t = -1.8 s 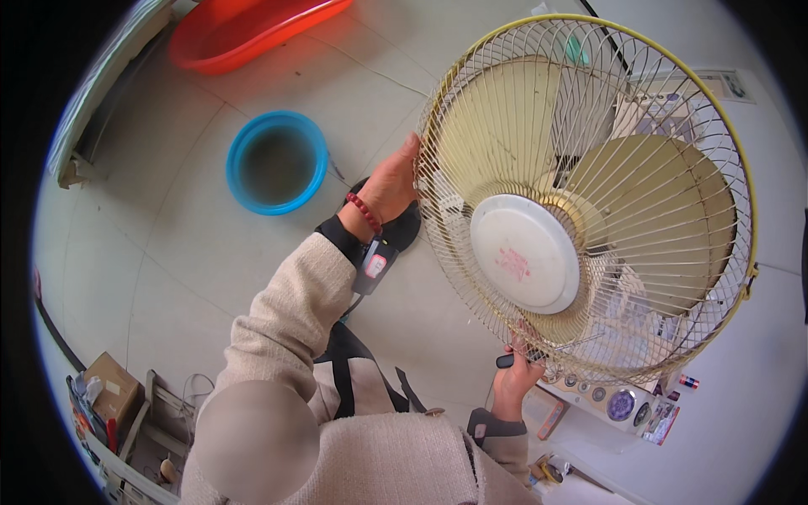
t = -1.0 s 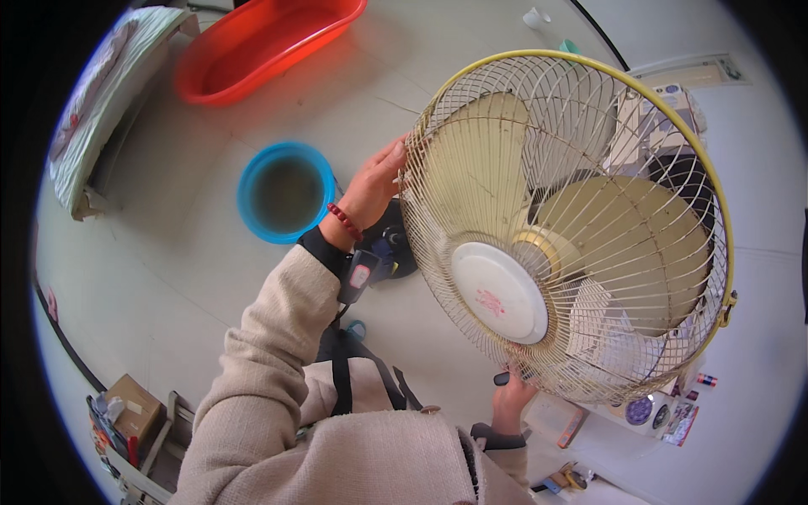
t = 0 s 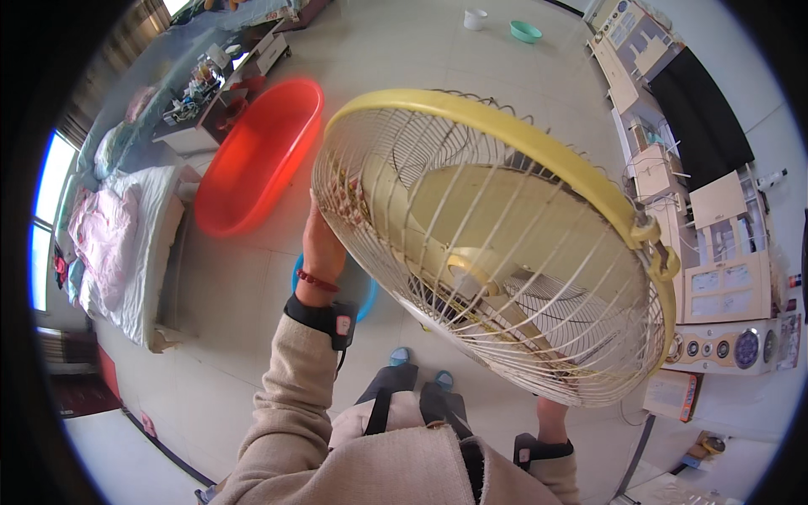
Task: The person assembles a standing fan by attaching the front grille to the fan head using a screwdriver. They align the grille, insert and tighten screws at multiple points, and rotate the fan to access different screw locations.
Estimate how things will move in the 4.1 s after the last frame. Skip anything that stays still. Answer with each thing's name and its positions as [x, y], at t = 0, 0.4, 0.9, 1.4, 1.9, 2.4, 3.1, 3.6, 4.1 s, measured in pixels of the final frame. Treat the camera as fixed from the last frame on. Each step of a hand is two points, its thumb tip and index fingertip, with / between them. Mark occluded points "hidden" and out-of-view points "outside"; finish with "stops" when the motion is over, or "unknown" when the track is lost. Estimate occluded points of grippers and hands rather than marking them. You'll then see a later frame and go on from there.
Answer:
standing fan with yellow wire grille: [486, 252] [485, 263] [492, 267] [506, 265] [561, 394] [576, 376] [575, 357] [570, 359] [573, 341]
black-handled screwdriver: [552, 386] [562, 383] [576, 379] [587, 363] [680, 385] [673, 363] [671, 362] [671, 374] [680, 367]
left hand: [314, 194]/[346, 175] [315, 181]/[334, 155] [328, 149]/[341, 117] [334, 117]/[353, 98] [604, 302]/[642, 251] [595, 288]/[615, 252] [564, 268]/[591, 239] [566, 268]/[591, 240] [575, 232]/[593, 204]
right hand: [544, 365]/[550, 356] [553, 373]/[559, 360] [554, 367]/[558, 356] [563, 358]/[562, 351] [666, 404]/[680, 388] [670, 383]/[695, 363] [670, 374]/[699, 362] [679, 393]/[681, 376] [694, 385]/[671, 392]

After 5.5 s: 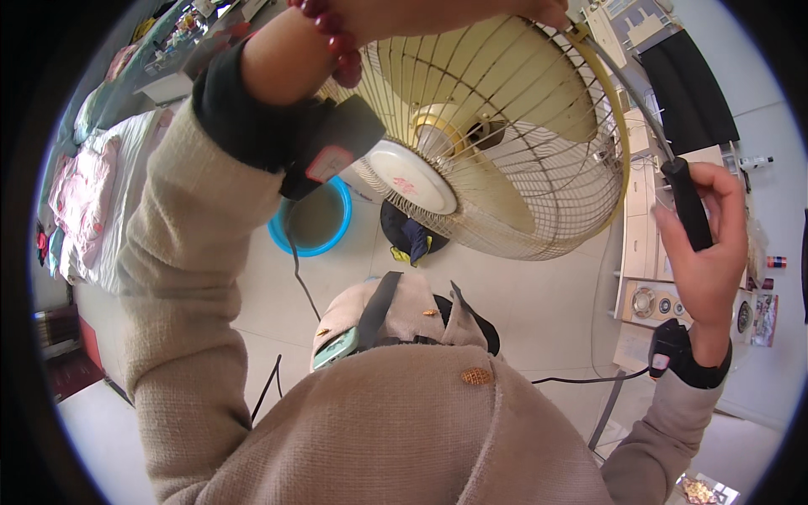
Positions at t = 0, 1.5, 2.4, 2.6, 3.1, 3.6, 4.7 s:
standing fan with yellow wire grille: [461, 133] [485, 130] [493, 125] [485, 119] [485, 116] [488, 116] [478, 114]
black-handled screwdriver: [665, 151] [653, 129] [639, 138] [665, 122] [642, 128] [631, 139] [643, 119]
left hand: [559, 17]/[554, 5] [526, 18]/[532, 6] [530, 14]/[531, 4] [522, 16]/[527, 6] [524, 15]/[527, 6] [521, 18]/[530, 7] [526, 12]/[529, 3]
right hand: [667, 201]/[688, 165] [673, 172]/[683, 144] [660, 183]/[665, 147] [696, 166]/[710, 140] [659, 176]/[676, 139] [657, 165]/[634, 163] [658, 158]/[665, 121]

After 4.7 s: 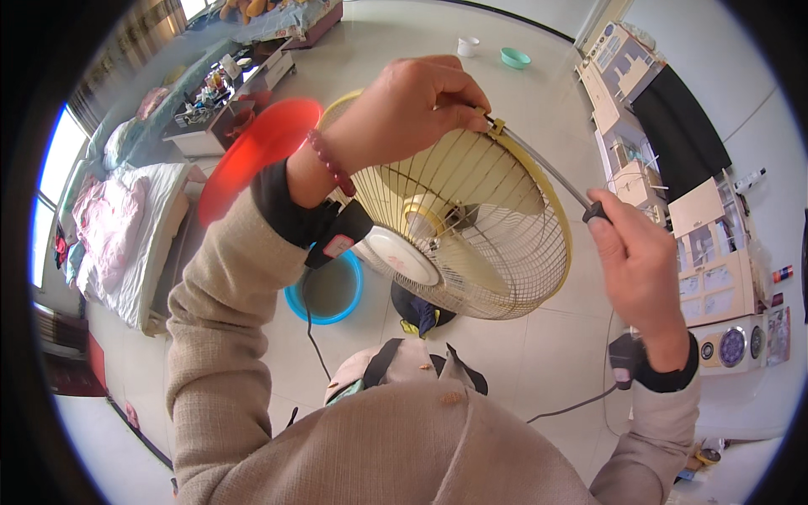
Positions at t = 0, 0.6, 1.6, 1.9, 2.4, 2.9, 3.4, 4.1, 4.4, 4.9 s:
standing fan with yellow wire grille: [442, 212] [443, 214] [437, 216] [427, 207] [420, 211] [428, 211] [428, 208] [423, 213] stops
black-handled screwdriver: [574, 193] [590, 178] [573, 213] [568, 201] [564, 201] [572, 194] [565, 205] [567, 209] [572, 203] [575, 198]
left hand: [473, 123]/[477, 112] [480, 118]/[484, 105] [477, 133]/[482, 119] [464, 134]/[488, 93] [458, 132]/[468, 120] [459, 134]/[476, 116] [458, 133]/[473, 116] [463, 136]/[474, 126] stops
right hand: [590, 223]/[596, 189] [605, 210]/[614, 188] [585, 240]/[572, 232] [581, 233]/[592, 218] [575, 229]/[588, 204] [591, 231]/[600, 200] [579, 242]/[584, 203] [587, 240]/[591, 199] [587, 231]/[591, 201] [593, 231]/[606, 196]

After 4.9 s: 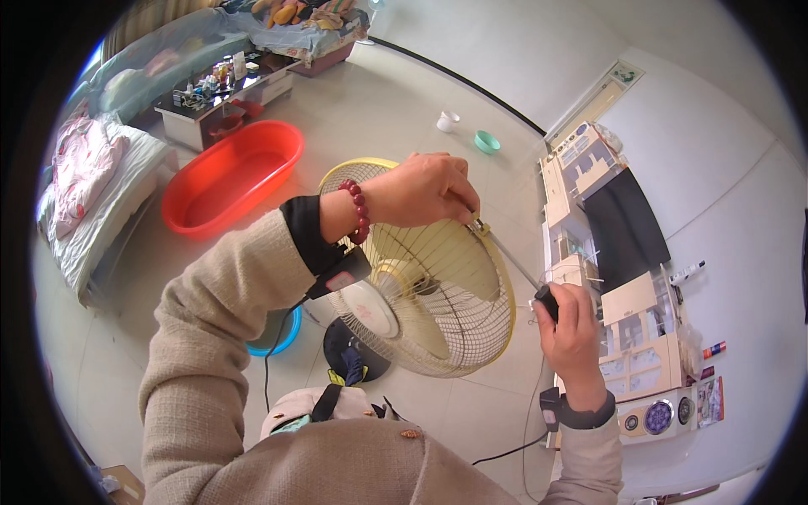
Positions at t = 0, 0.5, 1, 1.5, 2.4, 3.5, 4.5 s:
standing fan with yellow wire grille: [413, 273] [412, 277] [416, 280] [408, 274] [413, 292] [423, 291] [425, 287]
black-handled screwdriver: [530, 280] [525, 296] [548, 311] [564, 312] [585, 344] [590, 338] [590, 337]
left hand: [461, 219]/[470, 211] [457, 222]/[467, 214] [464, 222]/[474, 213] [421, 192]/[428, 158] [300, 282]/[310, 274] [339, 308]/[347, 300] [351, 310]/[356, 307]
right hand: [540, 306]/[555, 281] [538, 310]/[522, 313] [532, 330]/[540, 318] [531, 311]/[545, 319] [555, 335]/[564, 323] [567, 328]/[574, 335] [568, 329]/[573, 334]

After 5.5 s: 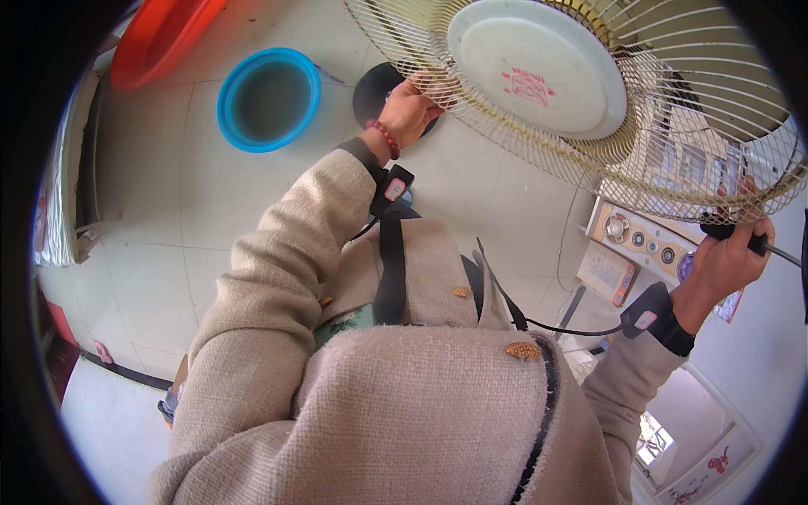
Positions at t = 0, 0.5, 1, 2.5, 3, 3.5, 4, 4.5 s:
standing fan with yellow wire grille: [574, 50] [579, 51] [579, 46] [566, 21] [590, 9] [592, 11] [591, 8] [622, 10]
black-handled screwdriver: [765, 246] [766, 246] [765, 246] [760, 250] [750, 235] [749, 242] [747, 243] [764, 255]
right hand: [752, 207]/[749, 205] [755, 208]/[751, 210] [754, 211]/[750, 212] [749, 206]/[744, 222] [749, 207]/[747, 190] [746, 208]/[744, 192] [746, 209]/[746, 194] [757, 221]/[765, 202]

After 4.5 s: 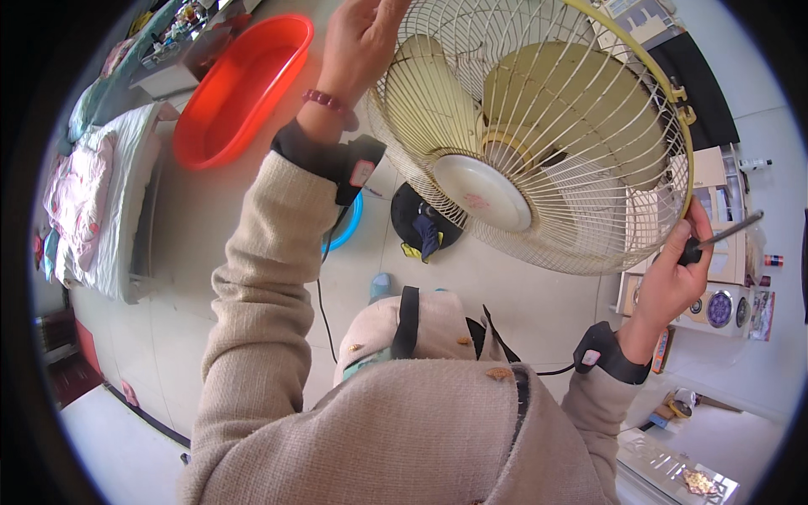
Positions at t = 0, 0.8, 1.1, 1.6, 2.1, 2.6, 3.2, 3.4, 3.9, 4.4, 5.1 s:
standing fan with yellow wire grille: [524, 139] [541, 147] [535, 145] [558, 145] [569, 152] [537, 145] [518, 141] [513, 138] [451, 122] [377, 172] [382, 219]
black-handled screwdriver: [704, 242] [702, 227] [702, 223] [694, 219] [695, 218] [685, 215] [679, 221] [669, 224] [695, 267] [651, 230] [601, 190]
left hand: outside outside outside outside outside outside [355, 37]/[365, 19] [352, 34]/[363, 18] [342, 29]/[346, 17] [295, 90]/[302, 78] [391, 246]/[386, 225]
right hand: [684, 220]/[693, 202] [667, 204]/[680, 191] [667, 201]/[681, 188] [660, 204]/[678, 185] [659, 202]/[680, 188] [658, 199]/[674, 182] [655, 205]/[678, 185] [649, 208]/[677, 188] [669, 239]/[674, 215] [633, 228]/[628, 224] [586, 196]/[577, 192]

